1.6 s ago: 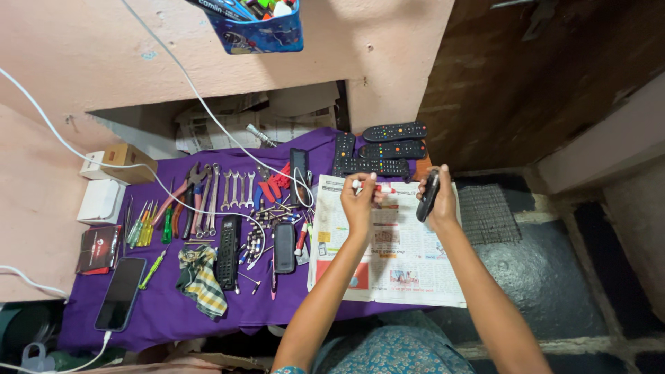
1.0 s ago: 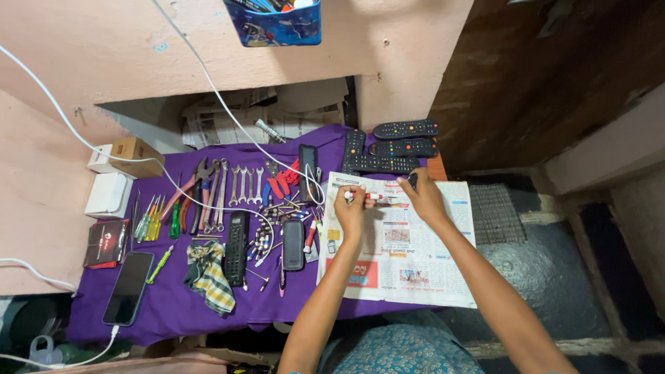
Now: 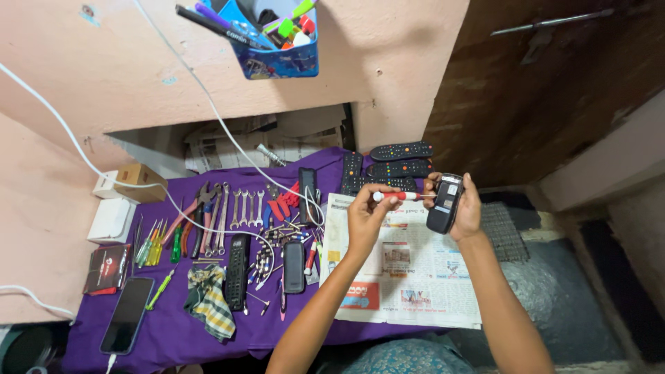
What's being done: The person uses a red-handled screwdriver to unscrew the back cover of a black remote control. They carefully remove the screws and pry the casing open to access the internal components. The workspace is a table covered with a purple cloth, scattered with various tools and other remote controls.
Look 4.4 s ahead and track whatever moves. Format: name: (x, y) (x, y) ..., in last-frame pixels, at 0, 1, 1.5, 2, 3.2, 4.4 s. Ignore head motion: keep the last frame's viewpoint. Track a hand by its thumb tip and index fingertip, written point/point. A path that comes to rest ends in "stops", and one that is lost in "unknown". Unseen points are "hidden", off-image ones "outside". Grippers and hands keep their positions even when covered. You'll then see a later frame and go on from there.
black phone-like remote handset: (445, 204) (465, 177) (464, 179) (461, 178) (471, 172) (474, 172)
red and white screwdriver: (402, 196) (444, 172) (442, 176) (443, 176) (452, 171) (459, 171)
left hand: (394, 198)/(391, 192) (437, 180)/(433, 174) (436, 184)/(430, 179) (436, 184)/(431, 180) (444, 176)/(441, 169) (446, 182)/(449, 169)
right hand: (469, 172)/(434, 178) (491, 143)/(451, 155) (488, 145)/(447, 157) (486, 145)/(444, 157) (492, 143)/(457, 153) (493, 144)/(457, 154)

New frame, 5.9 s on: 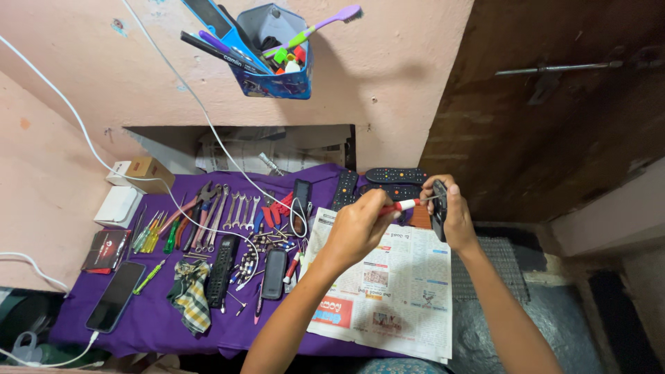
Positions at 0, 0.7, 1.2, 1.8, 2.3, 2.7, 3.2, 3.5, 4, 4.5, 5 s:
black phone-like remote handset: (439, 211) (421, 234) (408, 245) (404, 250) (409, 249) (412, 250) (413, 255) (411, 255) (411, 255) (411, 255) (407, 243)
red and white screwdriver: (404, 206) (384, 223) (371, 233) (366, 234) (373, 233) (375, 236) (375, 241) (375, 243) (374, 243) (375, 244) (357, 250)
left hand: (399, 214)/(387, 208) (377, 225)/(368, 225) (366, 236)/(359, 232) (360, 234)/(356, 232) (366, 235)/(359, 233) (368, 241)/(364, 230) (371, 246)/(361, 241) (368, 250)/(361, 236) (372, 249)/(361, 232) (367, 242)/(362, 247) (352, 249)/(346, 254)
right hand: (453, 184)/(427, 189) (431, 209)/(410, 214) (418, 220)/(398, 226) (415, 227)/(397, 233) (418, 224)/(400, 232) (421, 225)/(403, 231) (419, 227)/(401, 237) (418, 227)/(401, 237) (419, 227)/(401, 236) (417, 228)/(401, 239) (408, 234)/(406, 244)

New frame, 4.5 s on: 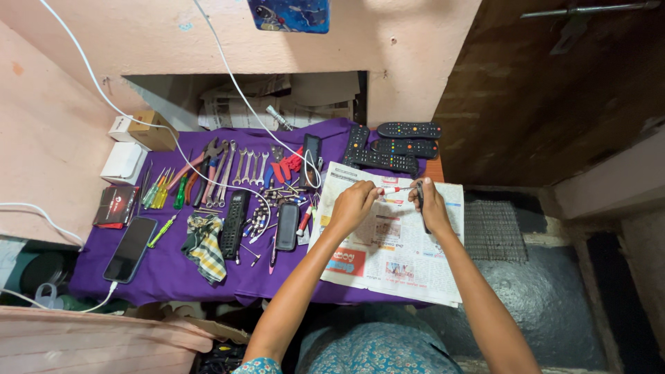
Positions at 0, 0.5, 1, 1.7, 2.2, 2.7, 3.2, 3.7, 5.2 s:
black phone-like remote handset: (421, 206) (416, 194) (431, 208) (427, 187) (419, 183) (413, 179) (412, 175) (437, 174) (442, 182)
red and white screwdriver: (387, 191) (367, 199) (369, 196) (380, 169) (373, 163) (376, 162) (377, 156) (408, 158) (411, 167)
left hand: (380, 189)/(373, 195) (362, 198)/(355, 203) (364, 201)/(358, 196) (374, 176)/(373, 168) (367, 172)/(367, 162) (361, 176)/(368, 162) (367, 173)/(370, 161) (397, 170)/(394, 166) (417, 164)/(398, 174)
right hand: (428, 179)/(411, 190) (419, 184)/(415, 196) (445, 177)/(421, 187) (448, 155)/(418, 163) (443, 151)/(411, 161) (434, 149)/(405, 156) (428, 150)/(407, 153) (459, 146)/(429, 151) (462, 155)/(436, 158)

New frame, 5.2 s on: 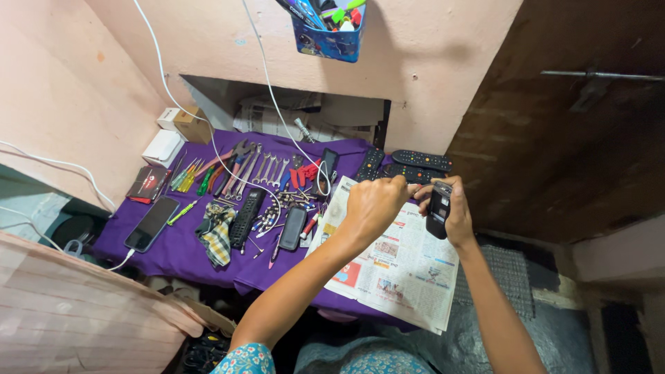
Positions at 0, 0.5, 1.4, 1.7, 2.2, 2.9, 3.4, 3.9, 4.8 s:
black phone-like remote handset: (439, 210) (440, 210) (444, 210) (447, 214) (457, 211) (461, 212) (456, 211) (457, 210) (466, 208)
red and white screwdriver: (408, 189) (414, 187) (418, 189) (420, 192) (441, 189) stops
left hand: (414, 187)/(395, 193) (400, 192)/(405, 188) (421, 191)/(405, 193) (425, 192)/(406, 197) (426, 198)/(429, 193) (437, 203)/(429, 189) (432, 203)/(427, 190) (429, 205)/(437, 191) (423, 206)/(432, 185)
right hand: (459, 186)/(436, 187) (460, 184)/(436, 188) (465, 186)/(441, 188) (469, 190)/(444, 189) (482, 187)/(453, 188) (488, 192)/(457, 189) (483, 194)/(453, 189) (487, 194)/(454, 187) (506, 191)/(464, 184)

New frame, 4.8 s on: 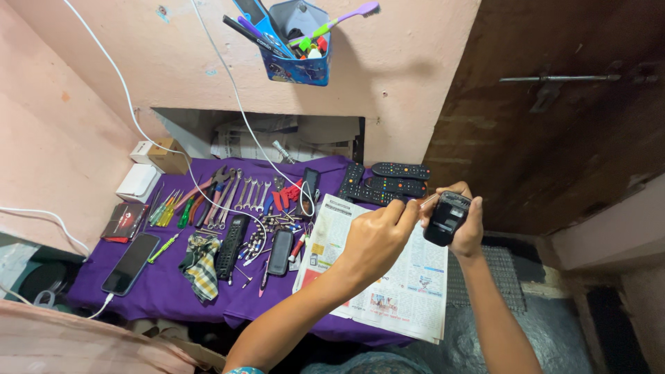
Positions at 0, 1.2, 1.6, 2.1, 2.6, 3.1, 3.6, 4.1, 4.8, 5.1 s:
black phone-like remote handset: (447, 218) (444, 221) (444, 221) (443, 220) (437, 216) (441, 214) (436, 205) (436, 212) stops
red and white screwdriver: (420, 207) (424, 210) (424, 209) (425, 207) (405, 200) (420, 196) (405, 197) (410, 194) (405, 202) (407, 203)
left hand: (406, 223)/(412, 202) (413, 227)/(419, 206) (411, 228)/(419, 205) (409, 222)/(415, 208) (405, 198)/(405, 206) (405, 206)/(413, 190) (406, 193)/(404, 210) (405, 201)/(403, 198) (406, 201)/(399, 208) (408, 205)/(404, 201)
right hand: (482, 198)/(442, 195) (474, 202)/(439, 199) (474, 200)/(439, 198) (468, 200)/(436, 195) (449, 200)/(433, 196) (457, 199)/(437, 192) (443, 197)/(433, 190) (453, 193)/(435, 190) (445, 200)/(431, 196) (452, 198)/(436, 195)

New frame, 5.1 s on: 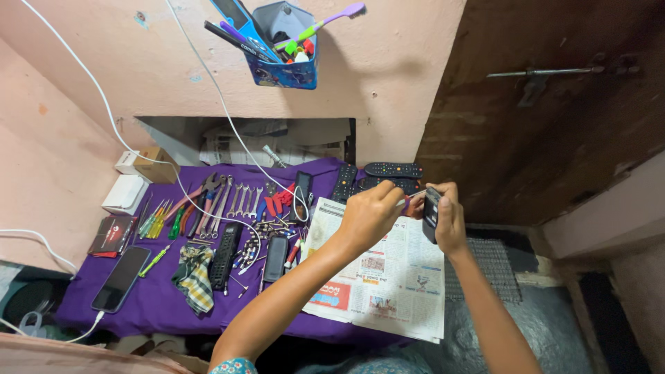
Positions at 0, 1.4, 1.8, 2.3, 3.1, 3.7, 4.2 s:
black phone-like remote handset: (431, 215) (440, 214) (439, 216) (410, 235) (399, 242) stops
red and white screwdriver: (401, 203) (407, 203) (408, 202) (379, 220) (366, 230) stops
left hand: (403, 204)/(398, 201) (409, 209)/(406, 196) (410, 205)/(406, 199) (379, 224)/(373, 221) (368, 231)/(364, 231) stops
right hand: (446, 196)/(429, 192) (460, 200)/(439, 192) (459, 200)/(439, 192) (413, 209)/(401, 214) (403, 217)/(392, 226) stops

